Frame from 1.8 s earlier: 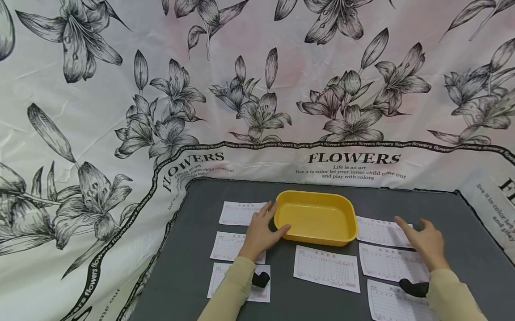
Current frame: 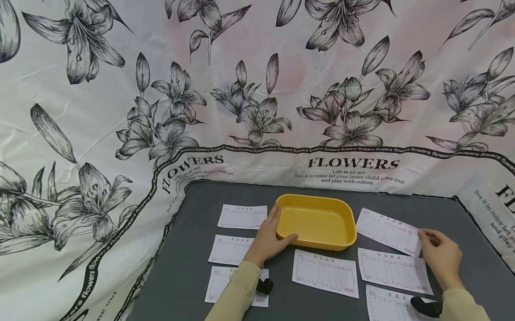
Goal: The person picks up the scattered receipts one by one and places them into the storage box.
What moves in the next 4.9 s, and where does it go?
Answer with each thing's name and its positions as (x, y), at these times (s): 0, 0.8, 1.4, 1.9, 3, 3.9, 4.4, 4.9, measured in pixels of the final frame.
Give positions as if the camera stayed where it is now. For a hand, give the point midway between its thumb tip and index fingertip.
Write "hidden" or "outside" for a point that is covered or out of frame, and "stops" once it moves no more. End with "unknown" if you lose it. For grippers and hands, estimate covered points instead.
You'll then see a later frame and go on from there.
white paper receipt: (389, 232) (373, 214) (339, 219) (322, 223) (318, 230) stops
right hand: (423, 231) (401, 219) (369, 218) (351, 217) (345, 221) (344, 226) (367, 240) (406, 247)

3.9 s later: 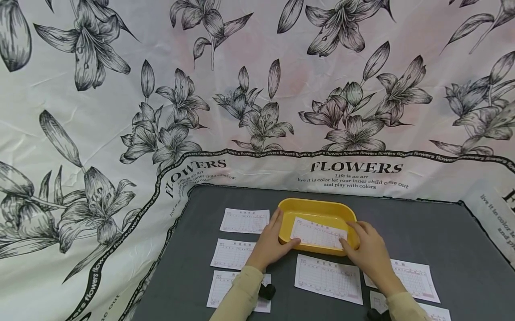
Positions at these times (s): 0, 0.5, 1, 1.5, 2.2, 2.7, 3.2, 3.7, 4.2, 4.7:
white paper receipt: (407, 279) (407, 279) (407, 279) (407, 279) (407, 279) (393, 272) (386, 272) (390, 268) (403, 250) (387, 235)
right hand: (347, 230) (370, 245) (411, 252) (425, 262) (429, 270) (426, 270) (428, 269) (435, 265) (441, 260) (423, 246)

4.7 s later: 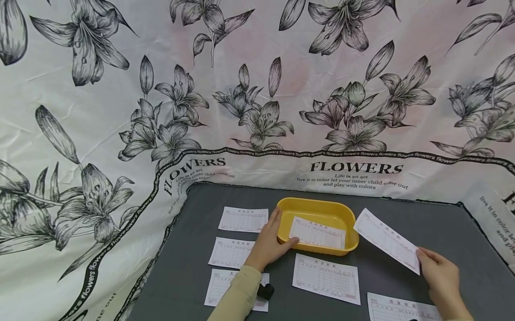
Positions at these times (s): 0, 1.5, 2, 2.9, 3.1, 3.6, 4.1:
white paper receipt: (388, 241) (335, 232) (332, 230) (319, 233) stops
right hand: (421, 248) (368, 229) (366, 225) (348, 221) (347, 222) (344, 226) (353, 227)

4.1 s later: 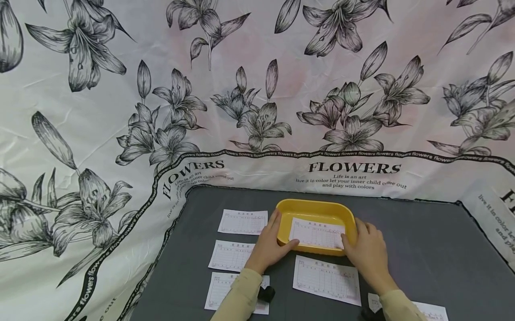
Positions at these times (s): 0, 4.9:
white paper receipt: (426, 312) (383, 267)
right hand: (352, 227) (422, 280)

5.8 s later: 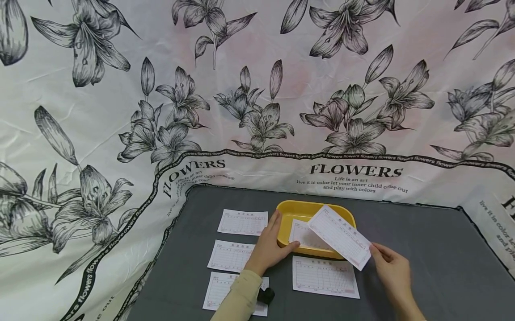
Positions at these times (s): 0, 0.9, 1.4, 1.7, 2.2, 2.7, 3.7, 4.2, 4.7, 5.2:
white paper receipt: (340, 236) (325, 227) (326, 235) (323, 236) (319, 234) (325, 234) stops
right hand: (374, 243) (354, 229) (349, 226) (345, 225) (346, 227) (344, 221) (365, 236) (361, 250) (355, 260) (349, 263)

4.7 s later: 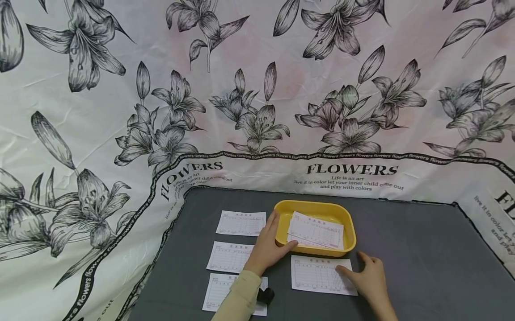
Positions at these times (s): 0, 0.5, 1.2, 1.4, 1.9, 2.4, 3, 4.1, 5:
white paper receipt: (323, 275) (323, 275) (323, 275) (323, 275) (325, 276) (325, 278) (325, 264) (326, 233) (319, 229)
right hand: (352, 259) (347, 261) (348, 263) (349, 264) (353, 263) (355, 266) (359, 257) (361, 238) (351, 228)

